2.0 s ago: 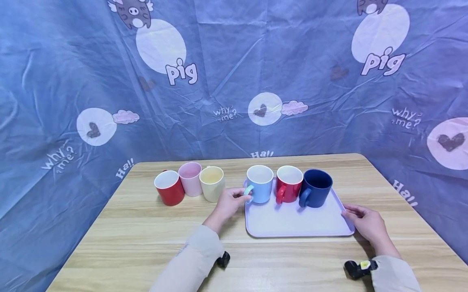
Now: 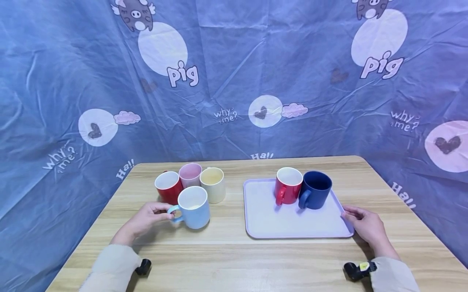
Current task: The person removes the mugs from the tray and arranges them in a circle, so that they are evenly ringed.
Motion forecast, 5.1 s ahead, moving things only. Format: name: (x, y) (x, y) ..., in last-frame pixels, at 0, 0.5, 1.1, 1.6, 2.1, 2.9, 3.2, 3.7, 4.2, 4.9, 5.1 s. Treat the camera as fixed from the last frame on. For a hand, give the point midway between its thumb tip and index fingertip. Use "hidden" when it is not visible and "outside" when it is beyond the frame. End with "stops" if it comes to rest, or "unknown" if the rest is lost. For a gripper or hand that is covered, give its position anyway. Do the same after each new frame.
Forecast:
light blue mug: (194, 208) (176, 210) (166, 211) stops
left hand: (177, 217) (157, 219) (148, 220) (146, 218) (146, 218) (133, 196) (134, 188) (142, 177) (165, 175) (207, 172) (216, 172)

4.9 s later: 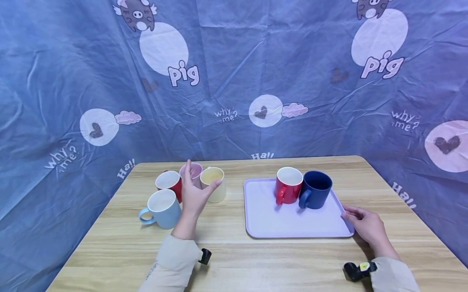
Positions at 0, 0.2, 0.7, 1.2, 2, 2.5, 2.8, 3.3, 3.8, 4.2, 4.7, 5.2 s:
red mug with white inside: (289, 186) (289, 186) (289, 186) (289, 186) (289, 186) (289, 185) (289, 185) (285, 183) (277, 180) (266, 187) (248, 200) (227, 207)
left hand: (207, 171) (216, 171) (242, 176) (265, 185) (289, 197) (290, 199) (289, 198) (285, 196) (273, 195) (257, 200) (234, 213) (214, 220)

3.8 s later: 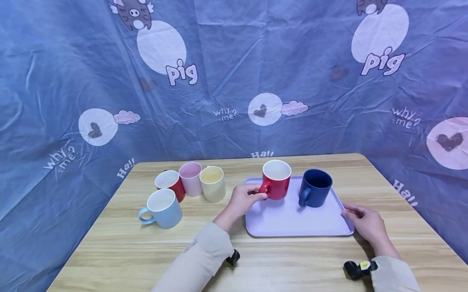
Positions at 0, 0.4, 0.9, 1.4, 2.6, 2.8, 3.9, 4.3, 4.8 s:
red mug with white inside: (276, 179) (265, 186) (247, 200) (226, 206) (193, 217) (190, 217) (182, 220) stops
left hand: (272, 194) (257, 200) (233, 213) (213, 220) (177, 232) (174, 233) (165, 236) (165, 235) (157, 218)

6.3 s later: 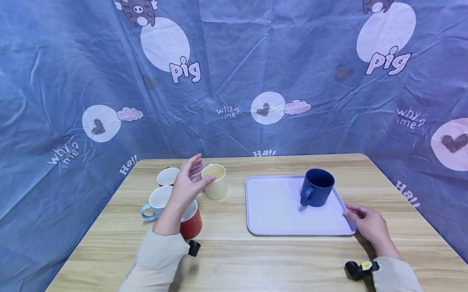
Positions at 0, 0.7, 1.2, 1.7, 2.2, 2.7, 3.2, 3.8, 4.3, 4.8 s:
dark blue mug: (318, 187) (318, 187) (318, 187) (318, 187) (318, 187) (318, 187) (318, 188) (317, 189) (302, 179) (280, 178)
left hand: (210, 166) (253, 165) (275, 172) (295, 184) (308, 192) (316, 199) (316, 202) (314, 202) (302, 194) (279, 193)

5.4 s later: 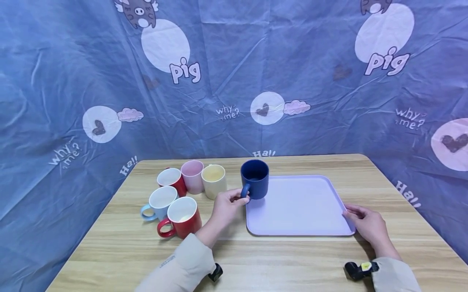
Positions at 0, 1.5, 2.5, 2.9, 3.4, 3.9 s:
dark blue mug: (254, 179) (221, 204) (210, 203) stops
left hand: (253, 197) (225, 225) (219, 221) (218, 220) (217, 221) (219, 217)

